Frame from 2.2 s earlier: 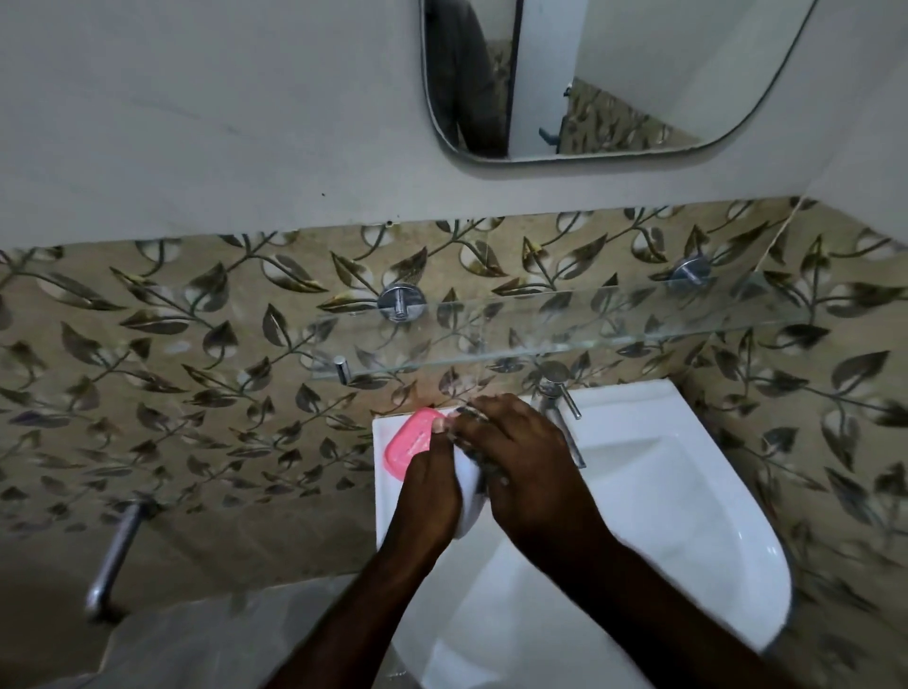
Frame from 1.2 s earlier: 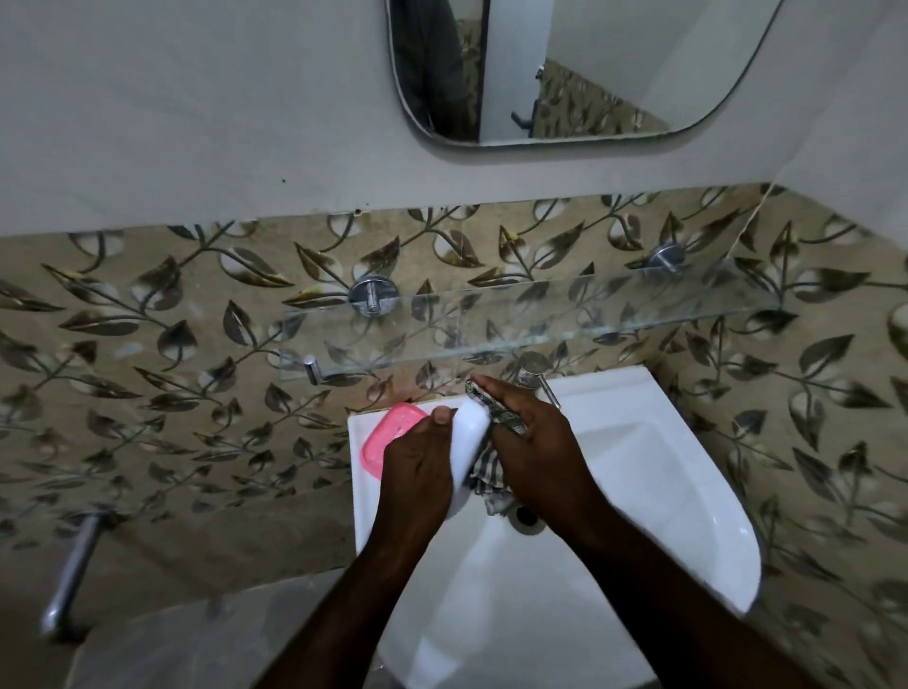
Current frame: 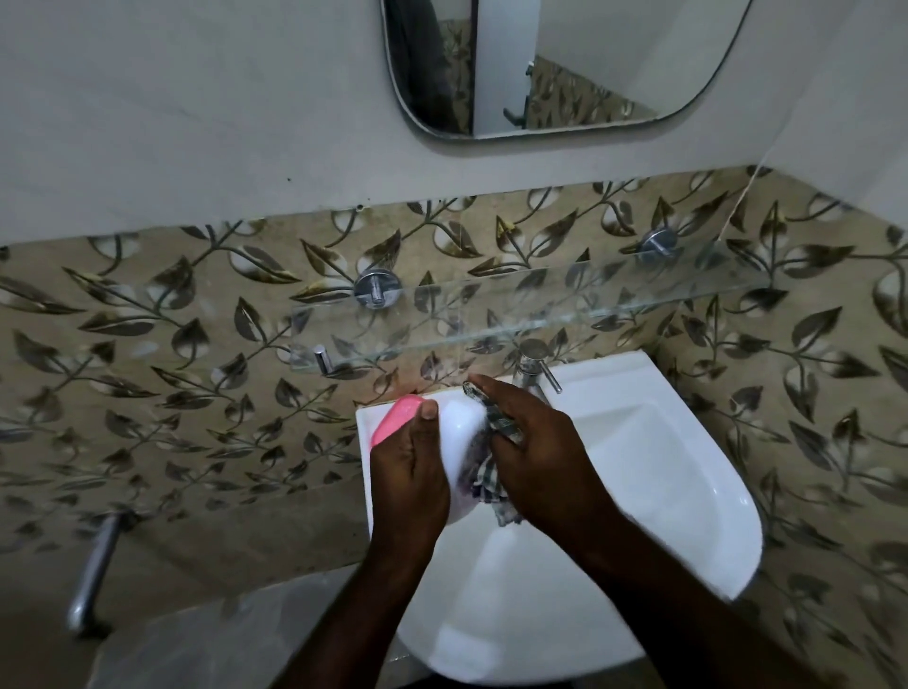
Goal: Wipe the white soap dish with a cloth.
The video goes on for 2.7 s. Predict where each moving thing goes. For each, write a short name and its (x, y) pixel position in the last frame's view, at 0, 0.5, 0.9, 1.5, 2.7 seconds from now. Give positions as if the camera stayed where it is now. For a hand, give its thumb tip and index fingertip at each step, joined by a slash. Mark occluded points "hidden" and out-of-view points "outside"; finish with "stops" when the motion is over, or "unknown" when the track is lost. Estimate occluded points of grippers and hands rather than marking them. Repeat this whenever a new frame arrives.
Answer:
white soap dish: (463, 455) (451, 453) (454, 449) (525, 611) (525, 611)
checkered cloth: (494, 462) (467, 437) (523, 473) (612, 533) (560, 558)
left hand: (423, 402)/(440, 447) (415, 391)/(448, 406) (404, 384)/(439, 414) (437, 464)/(452, 499) (485, 510)/(488, 516)
right hand: (499, 432)/(469, 378) (479, 441)/(443, 379) (488, 441)/(485, 392) (601, 504)/(590, 492) (533, 533)/(532, 526)

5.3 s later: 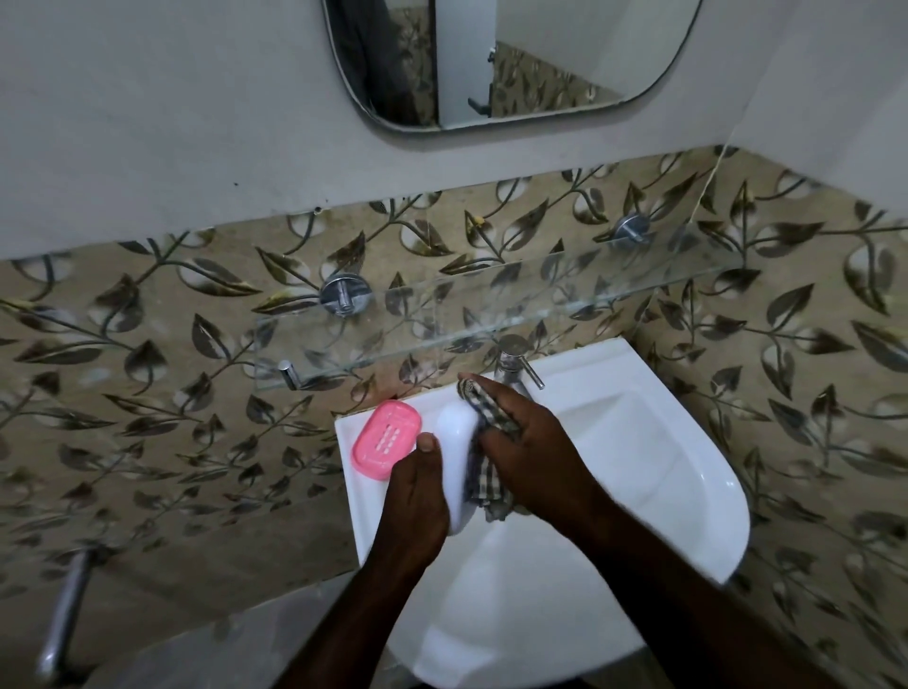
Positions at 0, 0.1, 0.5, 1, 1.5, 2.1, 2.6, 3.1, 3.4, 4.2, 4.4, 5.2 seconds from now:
white soap dish: hidden (461, 459) (488, 457) (458, 466) (464, 464) (465, 458) (453, 474) (482, 453) (472, 459) (478, 485) (475, 480) (458, 470)
checkered cloth: (491, 455) (505, 470) (541, 461) (483, 457) (502, 437) (493, 424) (472, 469) (515, 416) (507, 434) (538, 460) (504, 451) (476, 443)
right hand: (483, 425)/(460, 381) (476, 443)/(464, 394) (503, 444)/(494, 389) (506, 460)/(455, 422) (512, 444)/(478, 401) (505, 432)/(482, 389) (491, 473)/(440, 418) (543, 431)/(497, 376) (515, 448)/(467, 389) (503, 459)/(471, 421) (518, 461)/(463, 407) (504, 456)/(451, 393)

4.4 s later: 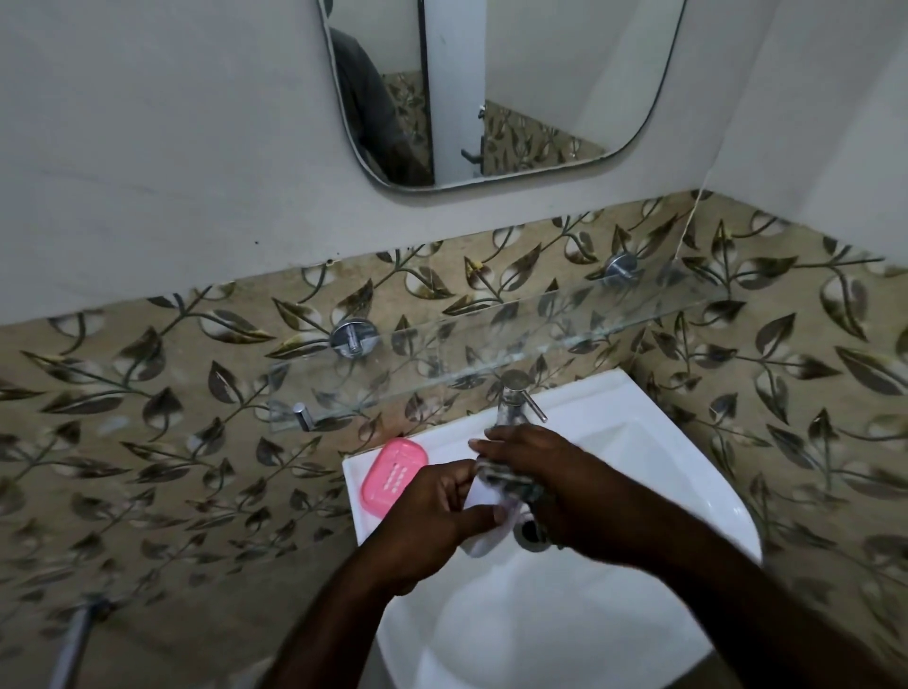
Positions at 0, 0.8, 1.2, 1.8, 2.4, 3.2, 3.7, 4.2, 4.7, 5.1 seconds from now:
white soap dish: (487, 513) (468, 499) (481, 482) (458, 498) (487, 454) (526, 471) (523, 445) (535, 417) (545, 365) (602, 362)
checkered cloth: (512, 484) (485, 478) (503, 453) (468, 471) (540, 491) (562, 444) (537, 439) (545, 414) (576, 409) (620, 455)
left hand: (509, 508)/(513, 482) (504, 496)/(500, 485) (505, 487)/(504, 475) (485, 473)/(485, 463) (487, 461)/(487, 434) (503, 431)/(536, 423) (515, 393)/(509, 374) (524, 373)/(521, 354) (513, 330)/(540, 313) (629, 308)/(582, 282)
right hand: (526, 494)/(470, 442) (512, 490)/(459, 430) (507, 468)/(470, 397) (498, 487)/(442, 426) (516, 471)/(478, 419) (562, 434)/(534, 402) (554, 446)/(514, 402) (565, 423)/(529, 380) (590, 418)/(561, 365) (612, 338)/(572, 343)

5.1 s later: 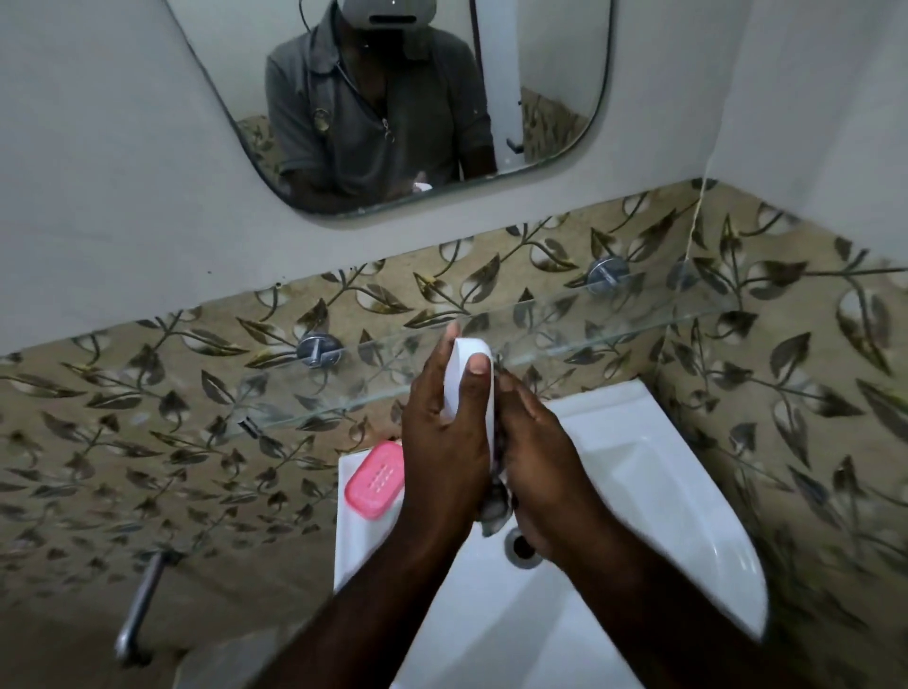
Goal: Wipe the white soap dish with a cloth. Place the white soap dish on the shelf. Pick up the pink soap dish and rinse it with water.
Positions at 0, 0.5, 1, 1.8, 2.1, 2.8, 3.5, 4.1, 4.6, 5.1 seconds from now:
white soap dish: (471, 398) (533, 392) (571, 321) (545, 309) stops
pink soap dish: (376, 479) (376, 479) (376, 479) (376, 479) (376, 479) (390, 468) (412, 523) (426, 520) (430, 522) (434, 485)
checkered cloth: (495, 497) (552, 441) (579, 436) (531, 499) (457, 531) (442, 541) (471, 558) (498, 528) (519, 493) (451, 554)
left hand: (481, 345)/(458, 311) (548, 361)/(536, 319) (591, 338)/(583, 295) (513, 432)/(516, 441) (396, 512)/(388, 501) (397, 502)/(358, 458) (365, 495)/(389, 503) (385, 489)/(435, 486) (398, 490)/(436, 473) (411, 472)/(457, 468)
right hand: (501, 369)/(465, 372) (552, 337)/(514, 344) (619, 386)/(573, 384) (524, 464)/(512, 449) (456, 511)/(444, 510) (429, 495)/(422, 491) (441, 485)/(440, 511) (469, 482)/(462, 453) (491, 464)/(489, 447) (424, 512)/(415, 505)

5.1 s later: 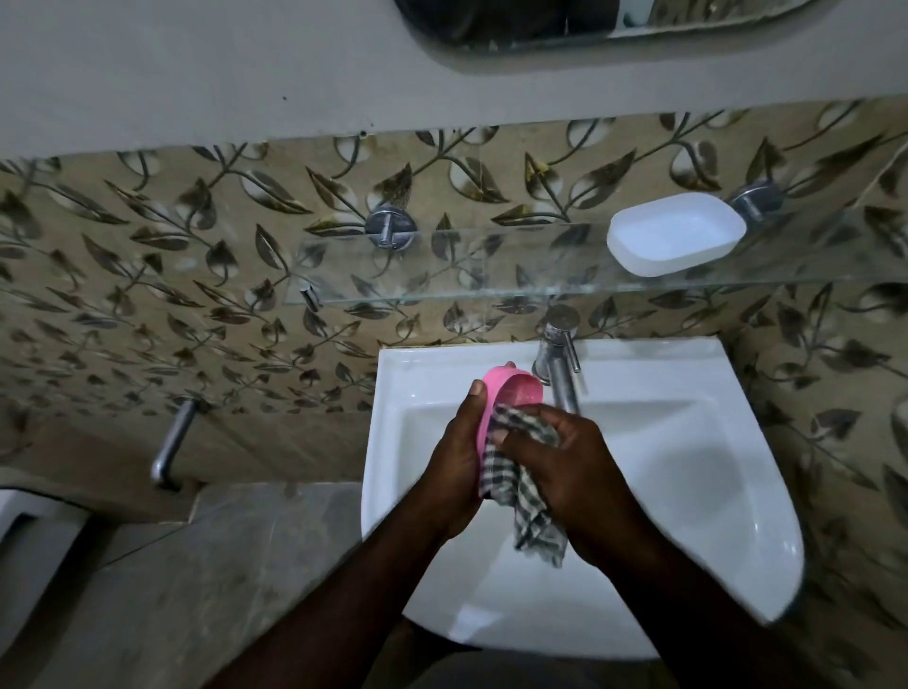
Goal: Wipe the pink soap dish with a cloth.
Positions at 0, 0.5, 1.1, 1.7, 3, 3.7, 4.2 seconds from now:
pink soap dish: (506, 403) (517, 397) (498, 397) (495, 414) (507, 363) (499, 404) (503, 386)
checkered cloth: (521, 479) (538, 465) (518, 466) (518, 509) (530, 480) (528, 510) (528, 490)
left hand: (483, 385)/(533, 392) (503, 374)/(539, 390) (491, 376)/(532, 392) (481, 371)/(507, 376) (493, 331)/(518, 342) (480, 358)/(513, 365) (483, 342)/(516, 354)
right hand: (497, 430)/(488, 421) (512, 415)/(500, 410) (494, 415)/(480, 415) (487, 469)/(478, 462) (493, 419)/(483, 426) (511, 485)/(487, 459) (511, 482)/(493, 445)

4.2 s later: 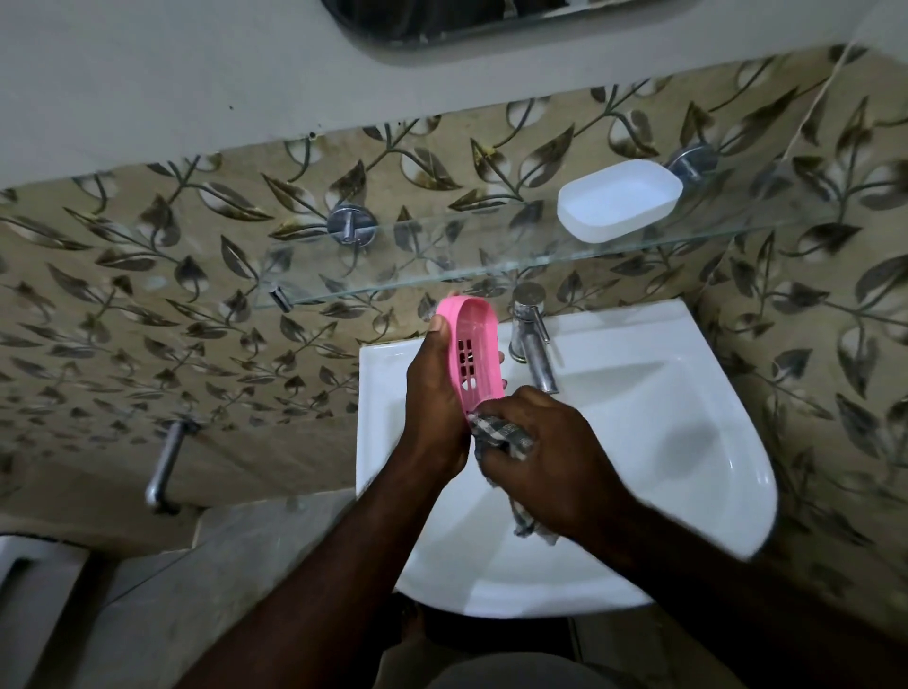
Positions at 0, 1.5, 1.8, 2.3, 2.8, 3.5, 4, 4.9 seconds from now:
pink soap dish: (470, 357) (466, 382) (466, 381) (473, 375) (475, 366) (475, 370) (471, 347) (462, 344)
checkered cloth: (504, 452) (490, 452) (506, 434) (503, 440) (496, 462) (511, 415) (505, 445) (476, 427)
left hand: (445, 317)/(483, 329) (472, 374)/(463, 316) (474, 367)/(466, 322) (473, 357)/(472, 318) (479, 343)/(476, 316) (477, 343)/(481, 323) (452, 317)/(481, 326) (431, 313)/(490, 329)
right hand: (486, 446)/(467, 414) (470, 458)/(457, 412) (485, 437)/(479, 400) (484, 431)/(478, 400) (479, 428)/(473, 401) (497, 424)/(494, 383) (477, 406)/(475, 404) (461, 430)/(447, 391)

